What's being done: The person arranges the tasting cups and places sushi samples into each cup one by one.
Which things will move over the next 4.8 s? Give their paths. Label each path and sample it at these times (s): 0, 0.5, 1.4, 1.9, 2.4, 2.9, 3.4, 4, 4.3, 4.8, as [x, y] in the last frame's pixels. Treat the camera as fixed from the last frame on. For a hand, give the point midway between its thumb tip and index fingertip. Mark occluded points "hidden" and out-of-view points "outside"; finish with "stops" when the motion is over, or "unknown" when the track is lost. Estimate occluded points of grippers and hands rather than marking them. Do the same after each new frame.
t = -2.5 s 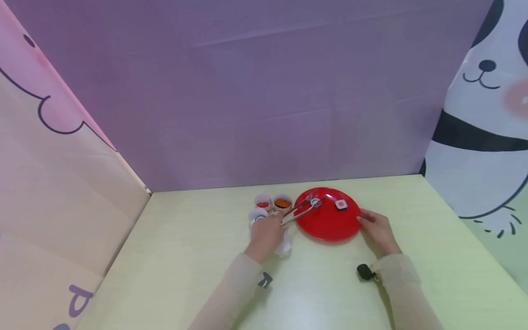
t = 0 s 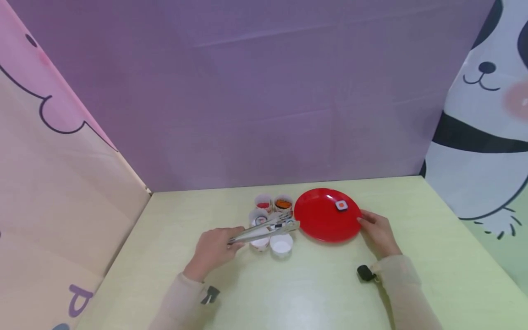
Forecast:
metal tongs: [262, 232] [256, 239] [254, 242] [254, 243] [254, 243] [254, 242] [263, 237] [279, 229] [288, 224] [308, 218]
round sushi roll piece: [288, 222] [285, 232] [284, 239] [283, 243] [283, 247] [283, 247] [283, 247] [283, 247] [283, 247] hidden
left hand: [246, 238] [239, 242] [236, 246] [236, 247] [236, 246] [237, 247] [246, 241] [263, 234] [272, 230] [294, 227]

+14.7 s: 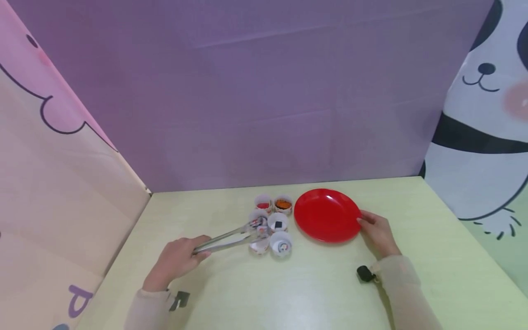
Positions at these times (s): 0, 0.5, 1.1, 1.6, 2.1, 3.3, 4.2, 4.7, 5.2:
metal tongs: [229, 240] [228, 242] [228, 243] [228, 245] [228, 246] [224, 214] [223, 214] [230, 218] [231, 220]
square sushi piece with orange center: [262, 231] [261, 234] [260, 236] [261, 241] stops
left hand: [213, 248] [213, 250] [211, 251] [212, 253] [212, 253] [210, 229] [214, 227] [221, 230] [223, 233]

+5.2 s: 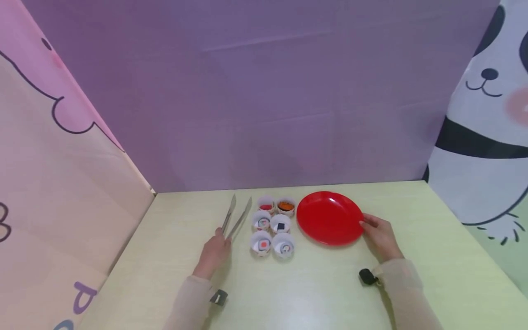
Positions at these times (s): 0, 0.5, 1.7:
metal tongs: [234, 221] [238, 226] [238, 232]
left hand: [226, 233] [233, 245] [238, 250]

